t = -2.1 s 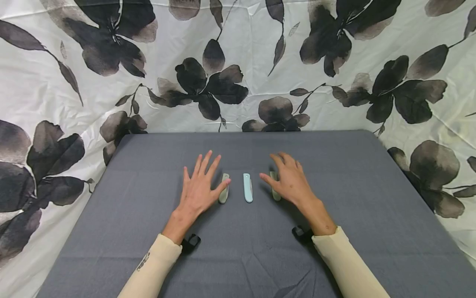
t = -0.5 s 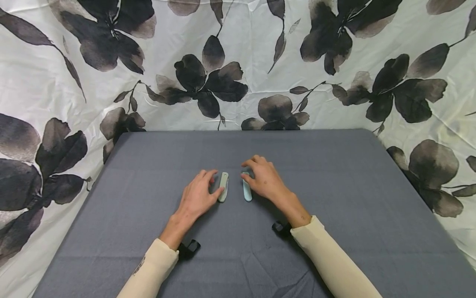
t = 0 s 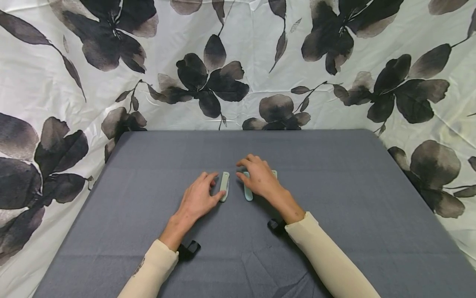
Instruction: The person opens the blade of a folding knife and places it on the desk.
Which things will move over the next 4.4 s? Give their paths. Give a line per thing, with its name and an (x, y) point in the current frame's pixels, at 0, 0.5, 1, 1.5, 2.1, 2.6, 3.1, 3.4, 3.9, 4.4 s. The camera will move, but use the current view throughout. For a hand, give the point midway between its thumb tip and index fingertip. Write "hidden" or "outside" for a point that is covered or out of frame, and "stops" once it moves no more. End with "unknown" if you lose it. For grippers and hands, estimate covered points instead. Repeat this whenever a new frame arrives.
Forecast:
pale green folding knife: (225, 186) (225, 186) (224, 185) (224, 186) (223, 185) (223, 176) (223, 173) (223, 173) (221, 174) (221, 176)
left hand: (227, 183) (227, 185) (229, 188) (229, 191) (228, 192) (229, 184) (229, 180) (227, 176) stops
right hand: (241, 170) (236, 171) (235, 172) (231, 175) (230, 175) (229, 166) stops

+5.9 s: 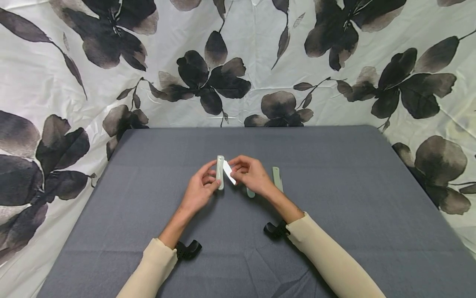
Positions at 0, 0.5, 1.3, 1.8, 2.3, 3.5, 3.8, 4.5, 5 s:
pale green folding knife: (220, 172) (220, 174) (221, 177) (220, 179) (221, 182) (220, 187) (220, 189) (220, 191) (219, 194)
left hand: (225, 171) (224, 173) (225, 177) (224, 179) (225, 182) (224, 187) (224, 189) (224, 192) (224, 194)
right hand: (235, 170) (236, 171) (241, 174) (241, 175) (243, 177) (246, 181) (247, 183) stops

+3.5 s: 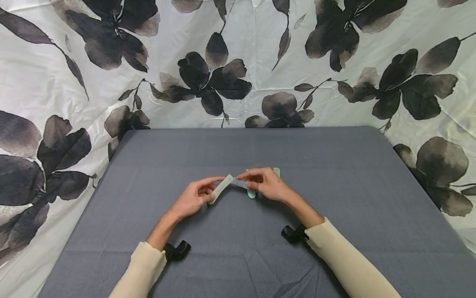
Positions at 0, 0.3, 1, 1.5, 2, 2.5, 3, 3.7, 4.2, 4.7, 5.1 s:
pale green folding knife: (221, 188) (221, 191) (221, 192) (220, 195) (221, 199) (221, 200) (220, 202) (222, 194) (220, 193) stops
left hand: (225, 188) (225, 189) (225, 192) (224, 194) (225, 198) (225, 199) (224, 200) (224, 193) (225, 196) stops
right hand: (247, 182) (248, 183) (248, 185) (248, 185) (248, 187) (248, 189) (248, 189) (246, 167) (238, 158) (236, 159) (230, 162)

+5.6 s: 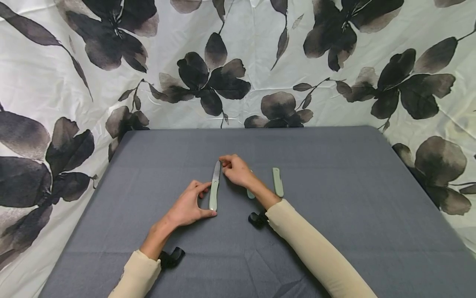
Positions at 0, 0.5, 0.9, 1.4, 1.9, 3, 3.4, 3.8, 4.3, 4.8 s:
pale green folding knife: (213, 195) (212, 197) (214, 184) stops
light blue folding knife: (251, 193) (251, 193) (251, 193) (251, 193) (251, 193) (248, 185) (245, 181) (245, 176) (246, 175) (244, 179)
left hand: (220, 198) (219, 199) (223, 191) (235, 187) (243, 189) (250, 192) (248, 188) (248, 185) (249, 183) (247, 177)
right hand: (227, 163) (227, 165) (234, 162) (248, 160) (253, 167) (255, 176) (253, 173) (253, 170) (252, 169) (248, 170)

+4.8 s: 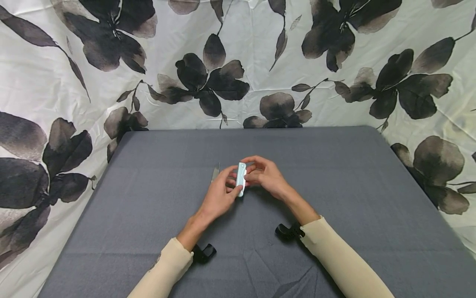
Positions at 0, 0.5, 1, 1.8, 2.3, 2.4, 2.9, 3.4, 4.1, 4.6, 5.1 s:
light blue folding knife: (241, 179) (240, 182) (238, 184) (235, 178) (233, 179) (233, 180) (232, 183) (234, 185) (233, 186) (233, 186) (232, 190)
left hand: (246, 177) (245, 178) (244, 180) (241, 174) (240, 176) (240, 176) (239, 179) (240, 181) (239, 182) (240, 184) (240, 187)
right hand: (247, 170) (247, 172) (248, 175) (248, 174) (248, 176) (248, 176) (250, 179) (252, 179) (253, 179) (255, 180) (256, 182)

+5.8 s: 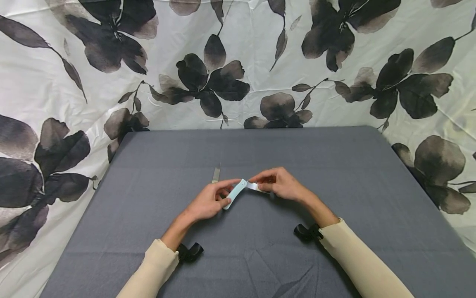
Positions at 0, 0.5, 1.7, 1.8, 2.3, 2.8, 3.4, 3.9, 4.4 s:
right hand: (259, 185) (259, 185) (260, 190) (260, 190) (259, 189) (259, 184) (259, 167) (255, 160) (251, 162)

